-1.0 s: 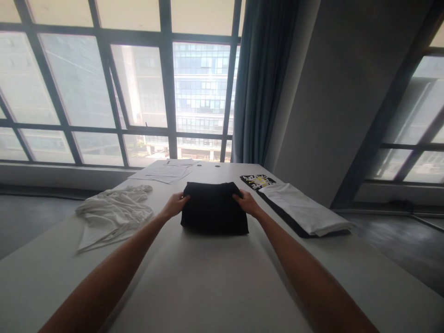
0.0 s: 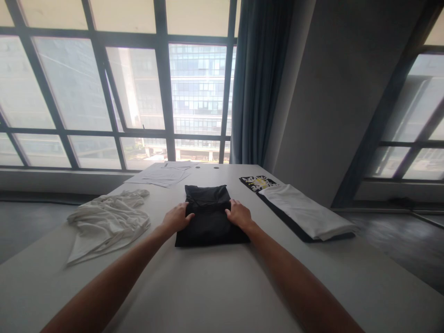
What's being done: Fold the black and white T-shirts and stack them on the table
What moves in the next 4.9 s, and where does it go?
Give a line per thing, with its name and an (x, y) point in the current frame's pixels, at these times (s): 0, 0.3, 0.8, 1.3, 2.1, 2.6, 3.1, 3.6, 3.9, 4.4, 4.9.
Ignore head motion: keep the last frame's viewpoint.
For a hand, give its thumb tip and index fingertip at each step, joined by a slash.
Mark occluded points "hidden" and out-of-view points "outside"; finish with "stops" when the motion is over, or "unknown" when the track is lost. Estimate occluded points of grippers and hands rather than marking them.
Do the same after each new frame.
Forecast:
left hand: (192, 215)/(190, 203) (194, 214)/(189, 202) (189, 200)/(187, 195) (201, 214)/(201, 208) (207, 234)/(206, 220) (197, 227)/(193, 215) (206, 248)/(209, 238) (190, 207)/(192, 210) (191, 237)/(191, 227) (186, 195)/(185, 187) (190, 197)/(190, 193)
right hand: (227, 210)/(229, 203) (228, 212)/(232, 202) (235, 202)/(232, 199) (224, 213)/(223, 206) (216, 220)/(221, 210) (223, 216)/(229, 209) (242, 210)/(238, 209) (225, 249)/(217, 214) (238, 219)/(233, 217) (238, 184)/(237, 179) (232, 194)/(232, 189)

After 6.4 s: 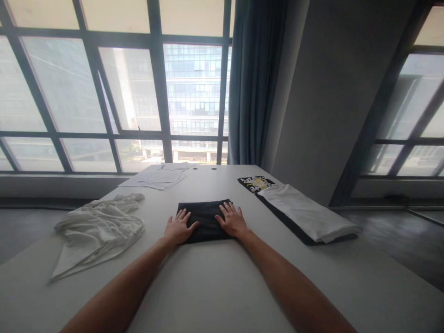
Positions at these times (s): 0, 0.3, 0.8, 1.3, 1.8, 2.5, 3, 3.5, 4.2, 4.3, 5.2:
black T-shirt: (205, 221) (206, 220) (211, 221) (217, 215) (222, 210) (238, 179) (256, 182) stops
white T-shirt: (99, 230) (99, 230) (99, 230) (99, 230) (99, 230) (99, 230) (99, 230) (95, 227) (201, 232) (201, 234) (199, 230)
left hand: (198, 222)/(191, 212) (193, 218)/(187, 211) (189, 215)/(187, 212) (191, 218)/(187, 212) (192, 222)/(190, 215) (192, 223)/(189, 216) (192, 222)/(189, 216) (149, 213)/(141, 215) (199, 208)/(198, 209) (189, 210)/(187, 205) unknown
right hand: (216, 216)/(220, 207) (221, 213)/(226, 206) (229, 217)/(237, 215) unknown

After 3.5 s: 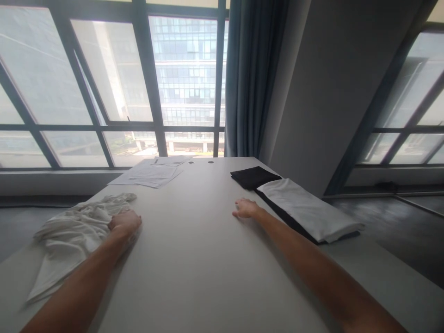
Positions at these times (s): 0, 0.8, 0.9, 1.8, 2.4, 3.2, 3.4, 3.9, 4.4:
white T-shirt: (80, 235) (197, 235) (198, 236) (195, 233) (195, 239) (197, 244) (200, 262) (200, 244) (201, 237)
left hand: (140, 216)/(132, 218) (195, 210)/(194, 209) (184, 211)/(182, 205) unknown
right hand: (233, 213)/(235, 205) (210, 213)/(207, 209) (213, 215)/(212, 205) (208, 239)/(211, 221) (233, 271)/(211, 226) (243, 268)/(236, 261) (264, 290)/(252, 275) (224, 191)/(227, 193) (227, 189)/(224, 186)

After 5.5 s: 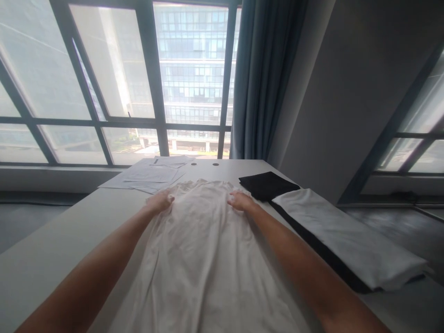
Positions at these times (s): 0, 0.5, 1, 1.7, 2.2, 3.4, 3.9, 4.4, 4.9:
white T-shirt: (201, 242) (202, 241) (205, 252) (201, 267) (200, 277) (200, 245) (205, 243) (211, 244) (211, 243)
left hand: (177, 197)/(174, 189) (150, 200)/(149, 198) (173, 219)/(174, 216) outside/(163, 277) outside/(151, 285) (144, 195)/(139, 196) (177, 183)/(178, 180) (201, 189)/(202, 183) (197, 196)/(194, 190)
right hand: (228, 201)/(229, 192) (242, 200)/(245, 195) (236, 207)/(235, 204) (253, 282)/(246, 241) (276, 306)/(257, 248) (244, 208)/(243, 212) stops

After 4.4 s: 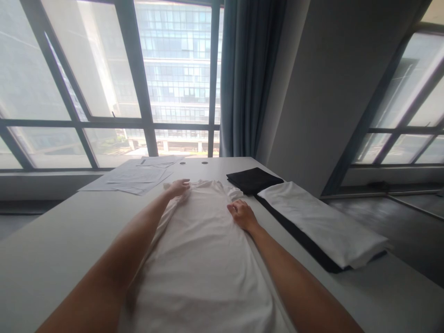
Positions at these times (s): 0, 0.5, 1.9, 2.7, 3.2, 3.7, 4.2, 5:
white T-shirt: (198, 240) (199, 240) (198, 242) (195, 239) (185, 243) (184, 243) (180, 243) (185, 236)
left hand: (188, 187)/(189, 181) (184, 194)/(181, 189) (172, 200)/(171, 193) (171, 220)/(171, 206) (166, 208)/(169, 207) (167, 211)/(168, 208) (167, 215)/(169, 207) (171, 218)/(171, 206)

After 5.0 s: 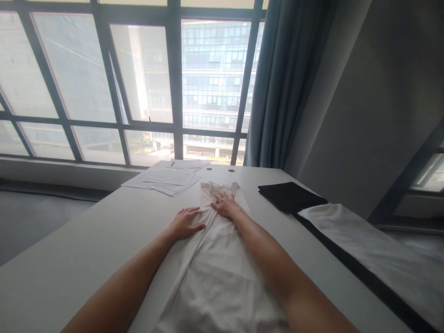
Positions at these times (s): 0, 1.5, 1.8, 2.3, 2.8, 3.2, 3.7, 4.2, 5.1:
white T-shirt: (217, 246) (233, 232) (237, 239) (242, 247) (240, 245) stops
left hand: (206, 225)/(204, 212) (200, 242)/(193, 236) (187, 270)/(186, 264) (217, 265)/(217, 258) (238, 286)/(237, 274) (232, 302)/(226, 300) (237, 311)/(233, 286) (216, 281)/(216, 267) (226, 297)/(205, 287)
right hand: (211, 203)/(213, 194) (279, 247)/(278, 234) (289, 252)/(287, 249) (273, 261)/(266, 251) (265, 286)/(256, 271) (255, 270)/(260, 271) (221, 256)/(230, 267) (228, 243)/(228, 243) (233, 239)/(228, 237)

